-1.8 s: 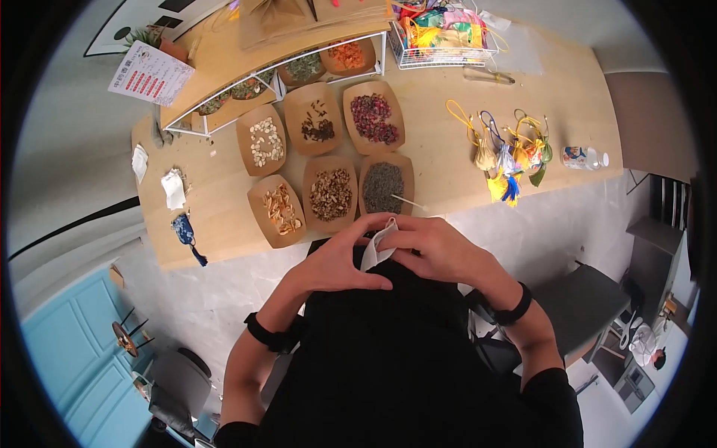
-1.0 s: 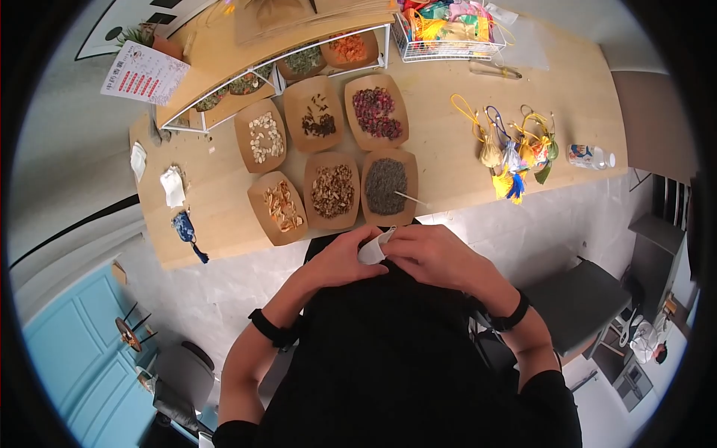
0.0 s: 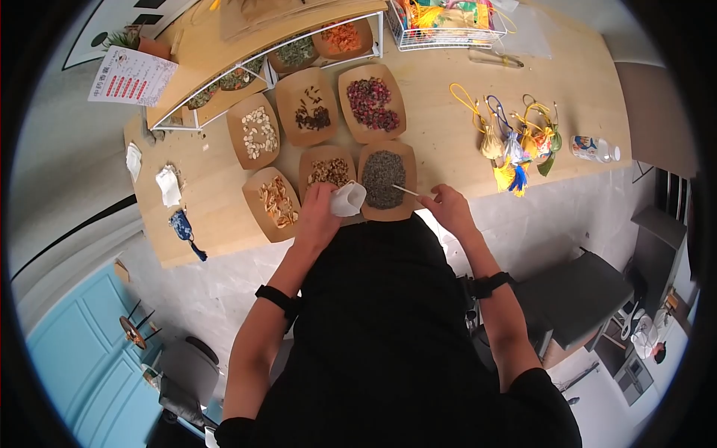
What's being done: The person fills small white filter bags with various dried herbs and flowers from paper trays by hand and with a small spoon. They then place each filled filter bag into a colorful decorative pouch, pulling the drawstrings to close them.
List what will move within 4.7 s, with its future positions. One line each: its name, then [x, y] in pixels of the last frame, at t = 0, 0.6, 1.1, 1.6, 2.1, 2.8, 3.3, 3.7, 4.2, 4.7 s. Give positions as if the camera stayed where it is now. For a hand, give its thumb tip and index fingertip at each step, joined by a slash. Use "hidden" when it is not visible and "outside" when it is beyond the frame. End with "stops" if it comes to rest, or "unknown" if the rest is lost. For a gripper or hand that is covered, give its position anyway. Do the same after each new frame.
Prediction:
white filter bag: [347, 199] [348, 195] [351, 191] [359, 189] [361, 188] [355, 189] [357, 187] [364, 189] [344, 183] [350, 187]
small long-handled spoon: [409, 192] [410, 185] [412, 184] [400, 186] [401, 189] [412, 179] [418, 180] [400, 190] [413, 183] [417, 184]
left hand: [342, 209]/[335, 189] [336, 207]/[334, 185] [335, 202]/[336, 180] [343, 199]/[344, 177] [354, 196]/[348, 177] [345, 201]/[339, 180] [346, 197]/[340, 178] [355, 198]/[348, 178] [349, 190]/[333, 175] [352, 198]/[338, 178]
right hand: [422, 198]/[435, 195] [428, 188]/[421, 195] [437, 185]/[429, 193] [431, 185]/[424, 192] [431, 197]/[428, 193] [433, 180]/[427, 186] [447, 183]/[439, 189] [424, 198]/[421, 193] [435, 184]/[432, 186] [442, 185]/[435, 192]

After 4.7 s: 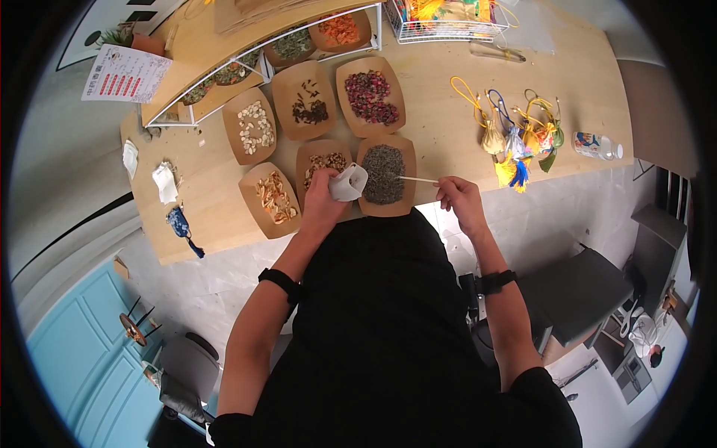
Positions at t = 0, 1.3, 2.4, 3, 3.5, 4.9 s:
white filter bag: [348, 183] [324, 187] [340, 186] [293, 171] [218, 219] [282, 209]
small long-handled spoon: [417, 179] [407, 163] stops
left hand: [350, 194]/[336, 174] [333, 195]/[315, 181] [337, 197]/[324, 179] [316, 190]/[304, 166] [243, 234]/[254, 187] [311, 225]/[290, 199]
right hand: [442, 180]/[435, 188] [430, 167]/[431, 166] [394, 180]/[394, 175] [394, 179]/[396, 177] [384, 190]/[387, 179] [389, 180]/[386, 174]

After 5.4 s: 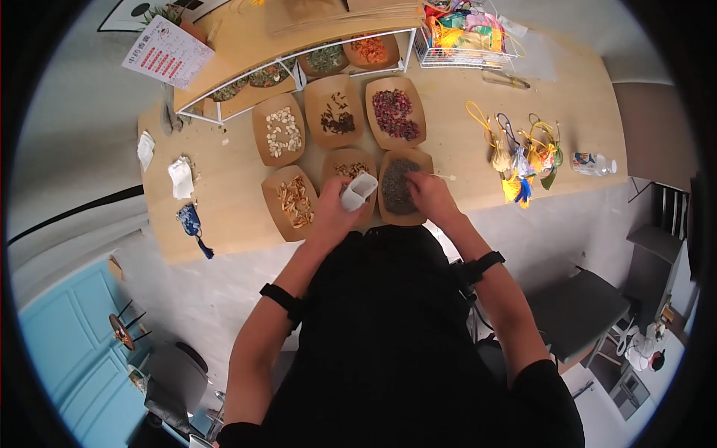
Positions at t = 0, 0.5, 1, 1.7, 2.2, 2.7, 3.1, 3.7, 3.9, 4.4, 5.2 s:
white filter bag: [358, 192] [367, 193] [369, 202] [381, 191] [385, 189] [369, 188] [372, 191] [389, 188] [388, 187] [304, 190] [241, 219]
small long-handled spoon: [439, 176] [439, 176] [432, 172] [452, 176] [433, 183] [433, 177] [439, 180] [431, 179] [430, 180] [434, 203] [425, 203]
left hand: [364, 202]/[349, 181] [372, 204]/[357, 186] [371, 211]/[358, 193] [378, 201]/[370, 181] [383, 200]/[374, 179] [373, 197]/[361, 179] [371, 201]/[363, 186] [384, 199]/[378, 182] [383, 199]/[376, 182] [321, 199]/[303, 185] [258, 226]/[247, 216]
right hand: [411, 185]/[408, 177] [453, 173]/[459, 168] [447, 171]/[443, 182] [470, 175]/[463, 187] [444, 192]/[442, 190] [447, 176]/[443, 185] [455, 179]/[449, 190] [449, 184]/[447, 189] [454, 189]/[451, 190] [458, 195]/[452, 202] [450, 205]/[446, 214]

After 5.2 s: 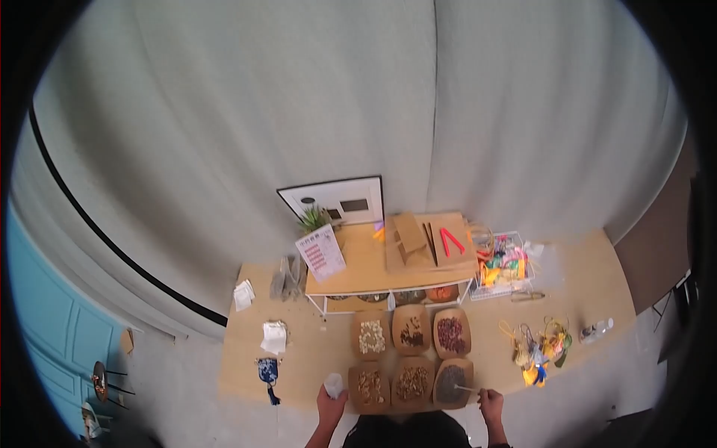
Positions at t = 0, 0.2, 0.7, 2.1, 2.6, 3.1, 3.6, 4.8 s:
white filter bag: [334, 385] [347, 381] [408, 377] [446, 380] [422, 370] [432, 382] [445, 382] [435, 384]
small long-handled spoon: [467, 389] [466, 386] [472, 372] [477, 375] stops
left hand: [346, 393]/[338, 385] [360, 388]/[351, 378] [414, 384]/[405, 375] [442, 387]/[442, 375] [430, 375]/[423, 365] [428, 388]/[428, 375] [440, 388]/[440, 375] [430, 391]/[429, 378]
right hand: [483, 392]/[479, 399] [482, 387]/[481, 395] [487, 375]/[486, 376] [492, 379]/[490, 380] [486, 381]/[485, 384] stops

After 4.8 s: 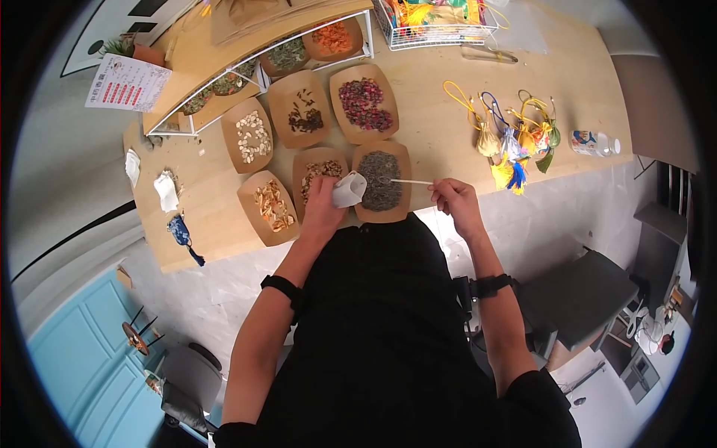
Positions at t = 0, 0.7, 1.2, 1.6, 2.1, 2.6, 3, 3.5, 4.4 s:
white filter bag: [350, 189] [328, 185] [328, 182] [350, 184] [357, 188] [338, 193] [341, 196] [349, 191] [342, 189]
small long-handled spoon: [412, 181] [414, 177] [405, 185] [411, 180] [367, 201] [405, 173] [400, 176] [411, 179] [416, 173]
left hand: [345, 201]/[338, 181] [335, 196]/[321, 180] [332, 189]/[319, 174] [346, 195]/[339, 175] [356, 198]/[351, 176] [342, 200]/[337, 183] [341, 203]/[336, 183] [341, 204]/[341, 182] [339, 198]/[332, 179]
right hand: [438, 180]/[431, 191] [440, 184]/[438, 186] [428, 183]/[422, 193] [440, 180]/[432, 191] [379, 210]/[384, 206] [434, 179]/[431, 183] [419, 174]/[415, 184] [436, 178]/[430, 189] [440, 175]/[436, 180]

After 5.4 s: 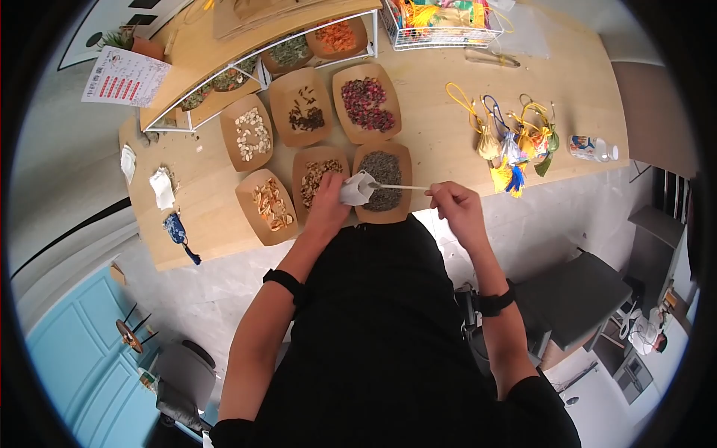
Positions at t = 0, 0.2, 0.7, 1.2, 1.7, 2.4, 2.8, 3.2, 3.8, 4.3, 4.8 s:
white filter bag: [357, 188] [358, 188] [340, 190] [344, 192] [356, 192] [344, 191] [352, 190] [355, 191] [347, 191] [357, 190] [335, 185]
small long-handled spoon: [401, 187] [395, 189] [404, 193] [411, 187] [395, 191] [403, 182] [411, 180] [401, 185] [407, 188] [409, 187] [415, 176]
left hand: [348, 199]/[346, 179] [350, 199]/[349, 179] [336, 202]/[330, 181] [333, 204]/[334, 182] [345, 202]/[346, 181] [335, 204]/[334, 182] [344, 201]/[341, 181] [347, 202]/[344, 182] [340, 203]/[338, 182] [347, 202]/[347, 181] [340, 193]/[329, 176]
right hand: [435, 188]/[428, 194] [427, 196]/[423, 195] [426, 193]/[423, 201] [436, 189]/[429, 198] [424, 199]/[422, 197] [426, 183]/[419, 193] [440, 183]/[432, 192] [430, 193]/[427, 196] [429, 189]/[423, 198] [440, 189]/[432, 197] [442, 182]/[436, 187]

